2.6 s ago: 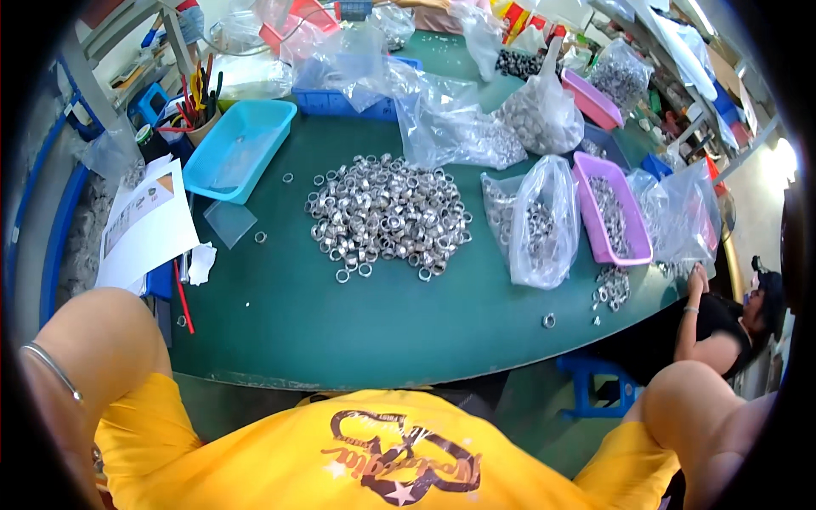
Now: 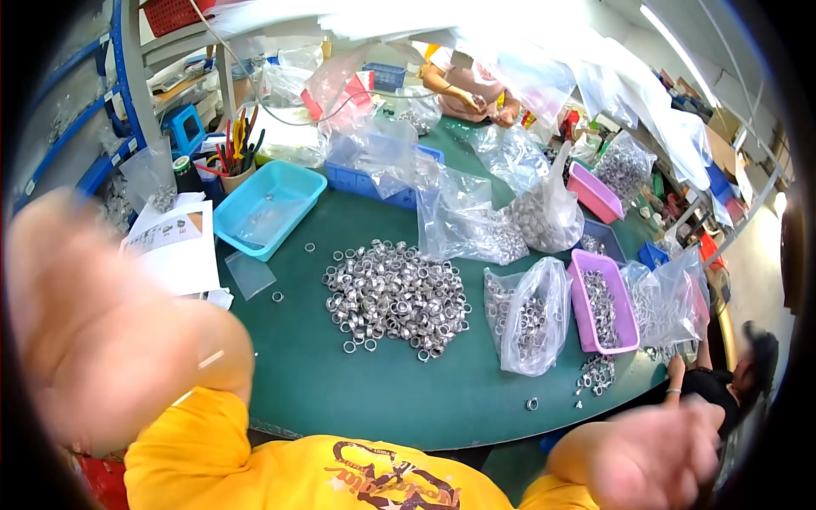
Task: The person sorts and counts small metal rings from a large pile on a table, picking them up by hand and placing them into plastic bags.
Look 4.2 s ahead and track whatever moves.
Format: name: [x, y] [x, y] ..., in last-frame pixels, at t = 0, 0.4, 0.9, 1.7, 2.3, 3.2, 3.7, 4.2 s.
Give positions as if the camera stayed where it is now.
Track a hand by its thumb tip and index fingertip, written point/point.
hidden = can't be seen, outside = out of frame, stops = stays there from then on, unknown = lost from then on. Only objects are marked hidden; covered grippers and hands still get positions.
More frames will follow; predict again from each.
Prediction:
small shiny metal ring fitting: hidden hidden [460, 195] [451, 233] [443, 271] [450, 264] [438, 261] [441, 261]
left hand: [81, 284]/[102, 247] [402, 186]/[418, 192] [444, 191]/[455, 203] [437, 217]/[447, 229] [436, 246]/[447, 265] [437, 250]/[445, 257] [437, 256]/[437, 253] [437, 255]/[437, 253]
right hand: [619, 424]/[636, 407] [473, 408]/[475, 398] [476, 421]/[476, 414] stops

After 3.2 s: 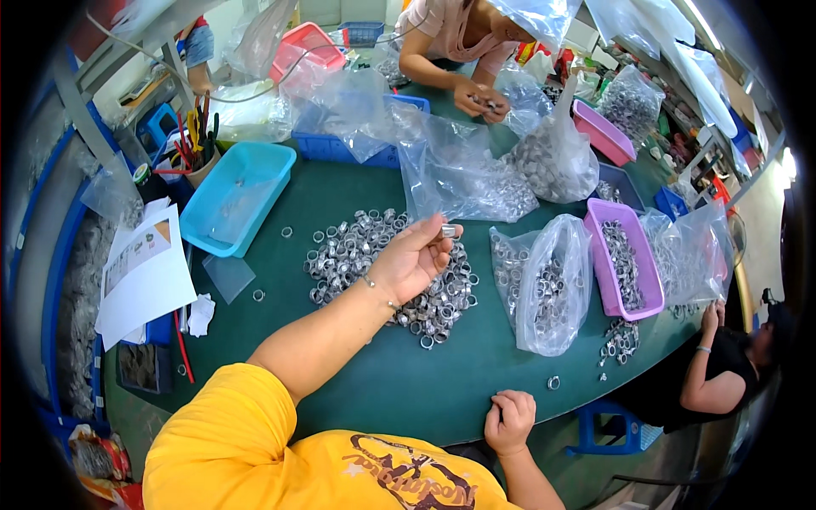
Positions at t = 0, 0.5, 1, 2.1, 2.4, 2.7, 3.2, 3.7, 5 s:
small shiny metal ring fitting: [449, 231] [434, 228] [439, 226] [459, 150] hidden hidden hidden hidden hidden
large pile of metal rings: [391, 274] [391, 274] [391, 274] [391, 274] [391, 274] [391, 274] [389, 277] [380, 296] [388, 295]
left hand: [431, 216]/[442, 222] [432, 222]/[432, 219] [433, 220]/[434, 216] [457, 145]/[458, 142] [452, 128]/[450, 120] [408, 215]/[404, 209] [387, 293]/[386, 269] [400, 373]/[395, 324] [368, 382]/[316, 319]
right hand: [497, 405]/[496, 398] [498, 405]/[496, 399] [497, 405]/[496, 399] [494, 405]/[492, 400] [495, 405]/[494, 401] [493, 404]/[494, 397] [401, 320]/[419, 277] [388, 378]/[395, 336] [446, 228]/[452, 217]

